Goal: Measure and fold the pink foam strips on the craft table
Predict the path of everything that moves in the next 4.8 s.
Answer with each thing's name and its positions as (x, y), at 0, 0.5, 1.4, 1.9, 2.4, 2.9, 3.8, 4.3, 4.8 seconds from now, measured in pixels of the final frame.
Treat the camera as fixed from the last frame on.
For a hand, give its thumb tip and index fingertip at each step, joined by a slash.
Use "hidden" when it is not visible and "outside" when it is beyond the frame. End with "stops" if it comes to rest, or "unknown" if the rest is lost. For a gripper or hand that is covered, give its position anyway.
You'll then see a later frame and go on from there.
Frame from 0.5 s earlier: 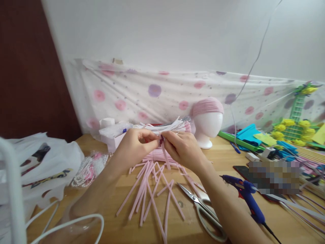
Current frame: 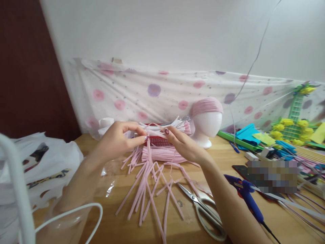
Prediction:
pink fuzzy craft strip: (154, 134) (152, 137) (161, 137) (157, 138) (157, 138) (152, 133) (143, 124) (137, 124) (138, 124)
left hand: (147, 137)/(146, 140) (139, 137)/(138, 140) (161, 134)/(160, 134) (162, 126)/(164, 140) (161, 127)/(162, 137) (152, 117)/(152, 125) (153, 122)/(150, 123) (143, 119)/(140, 117) (144, 118)/(141, 117)

